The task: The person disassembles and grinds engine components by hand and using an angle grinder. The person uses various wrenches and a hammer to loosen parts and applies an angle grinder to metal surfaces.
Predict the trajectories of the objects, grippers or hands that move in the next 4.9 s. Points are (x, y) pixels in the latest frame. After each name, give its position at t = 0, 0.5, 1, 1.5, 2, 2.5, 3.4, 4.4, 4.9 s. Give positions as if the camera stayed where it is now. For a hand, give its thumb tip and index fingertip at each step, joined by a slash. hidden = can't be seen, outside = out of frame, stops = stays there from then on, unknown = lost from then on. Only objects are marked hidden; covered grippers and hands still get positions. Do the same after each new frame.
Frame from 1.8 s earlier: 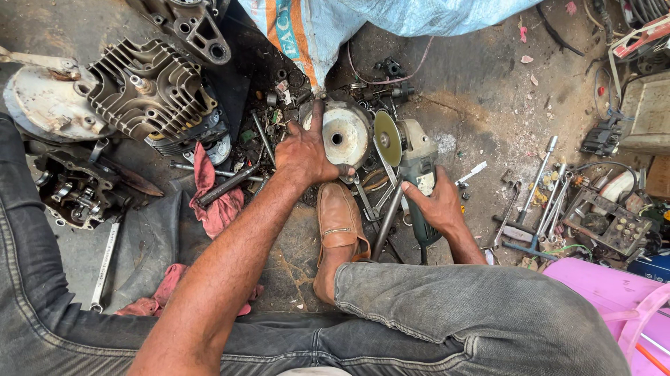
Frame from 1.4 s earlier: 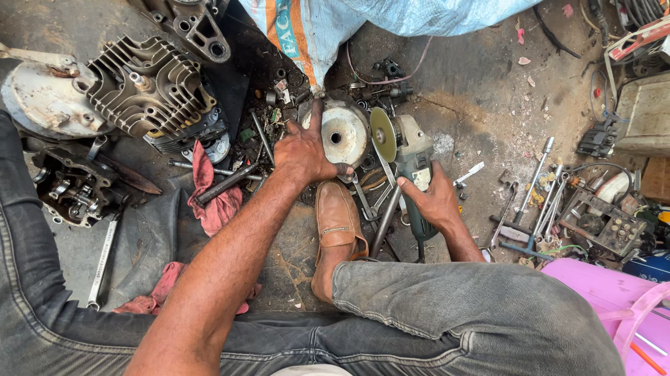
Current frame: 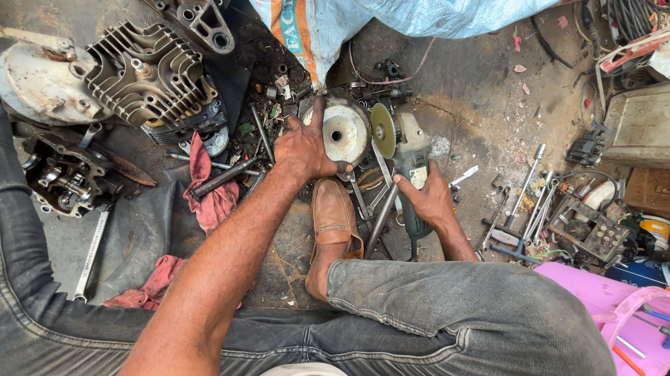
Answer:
left hand: (347, 175)/(313, 95) (353, 176)/(320, 88) (351, 177)/(331, 90) (351, 179)/(330, 93) (352, 180)/(328, 92) stops
right hand: (397, 179)/(415, 166) (396, 181)/(415, 168) (397, 182)/(415, 170) (395, 185)/(418, 170) (393, 185)/(423, 166) (395, 185)/(424, 166) (393, 188)/(426, 169) (391, 191)/(418, 173) (391, 194)/(422, 173)

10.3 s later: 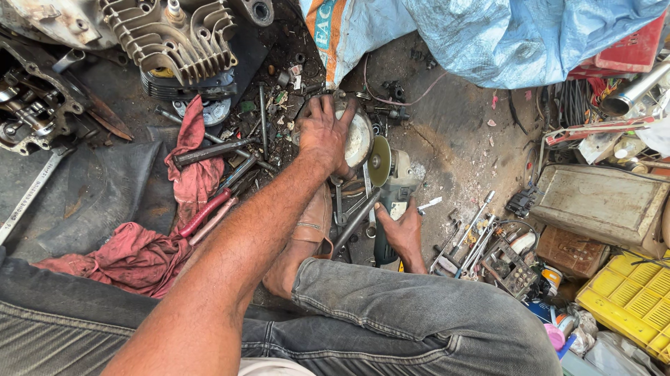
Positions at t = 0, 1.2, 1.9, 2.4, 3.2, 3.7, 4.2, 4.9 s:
angle grinder with yellow-green disc: (396, 193) (401, 179) (399, 173) (402, 165) (401, 168) (398, 172) (397, 176) (393, 185)
right hand: (377, 207)/(410, 197) (383, 195)/(414, 186) (384, 187)/(405, 176) (388, 183)/(416, 175) (388, 185)/(417, 176) (384, 188)/(415, 178) (383, 194)/(415, 185) (378, 201)/(414, 189)

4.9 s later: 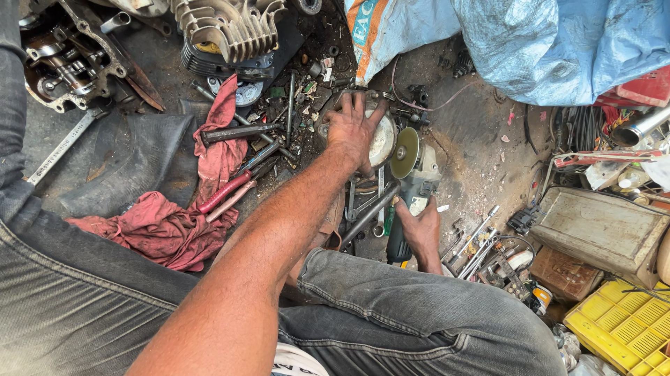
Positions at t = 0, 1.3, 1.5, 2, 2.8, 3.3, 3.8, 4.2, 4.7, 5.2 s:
angle grinder with yellow-green disc: (412, 188) (404, 207) (416, 206) (417, 192) (416, 182) (417, 182) (414, 183) (411, 184) (407, 186) (406, 189)
right hand: (396, 201)/(431, 195) (389, 218)/(422, 210) (402, 213)/(429, 202) (404, 203)/(418, 195) (402, 192)/(421, 187) (402, 193)/(420, 187) (397, 196)/(416, 191) (395, 198)/(419, 192) (389, 198)/(425, 191) (387, 200)/(418, 194)

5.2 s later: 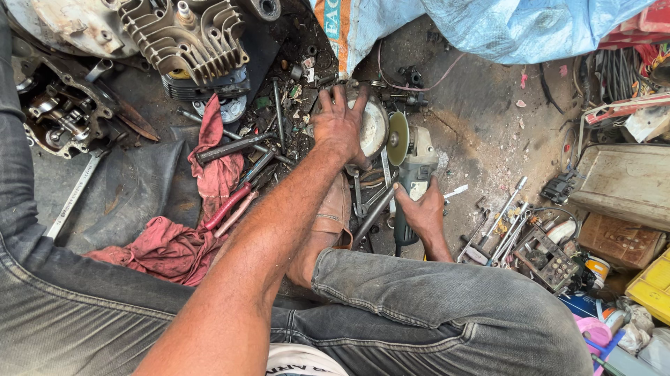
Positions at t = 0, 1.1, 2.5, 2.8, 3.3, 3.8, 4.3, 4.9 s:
angle grinder with yellow-green disc: (415, 172) (410, 178) (416, 173) (418, 166) (422, 160) (424, 155) (427, 150) (426, 147)
right hand: (396, 187)/(430, 175) (393, 191)/(420, 181) (398, 187)/(429, 174) (402, 181)/(424, 173) (405, 178)/(433, 169) (408, 175)/(431, 165) (412, 170)/(436, 157) (412, 166)/(432, 153)

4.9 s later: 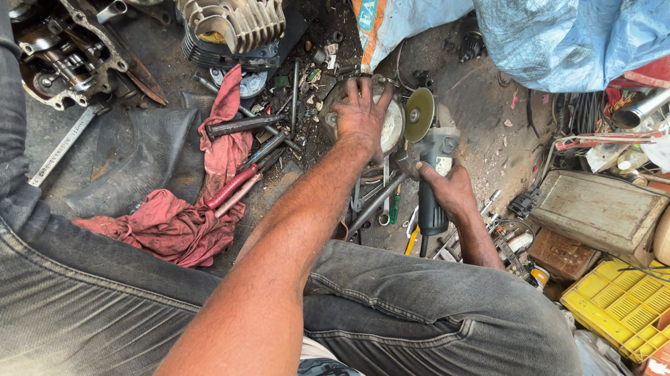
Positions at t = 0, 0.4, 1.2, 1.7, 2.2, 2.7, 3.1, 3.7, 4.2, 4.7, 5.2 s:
angle grinder with yellow-green disc: (435, 154) (435, 152) (433, 158) (425, 171) (421, 172) (425, 163) (420, 189) (434, 189) (433, 187) (440, 190) (434, 188)
round metal housing with white center: (367, 120) (366, 119) (368, 120) (369, 120) (367, 122) (368, 122) (370, 123) (378, 120) (378, 120) (383, 121) (379, 117)
left hand: (376, 169)/(386, 84) (376, 170)/(386, 85) (375, 170)/(385, 84) (374, 170)/(384, 82) (373, 171)/(381, 84) (370, 170)/(384, 85) (372, 171)/(381, 84) (370, 167)/(387, 81) (368, 169)/(386, 81) (353, 159)/(409, 98) (366, 164)/(370, 70)
right hand: (421, 169)/(438, 160) (421, 169)/(437, 161) (418, 173)/(442, 167) (408, 186)/(427, 181) (404, 187)/(424, 181) (408, 176)/(427, 174) (406, 198)/(420, 189) (425, 199)/(425, 187) (424, 197)/(422, 188) (428, 198)/(429, 192) (423, 196)/(425, 190)

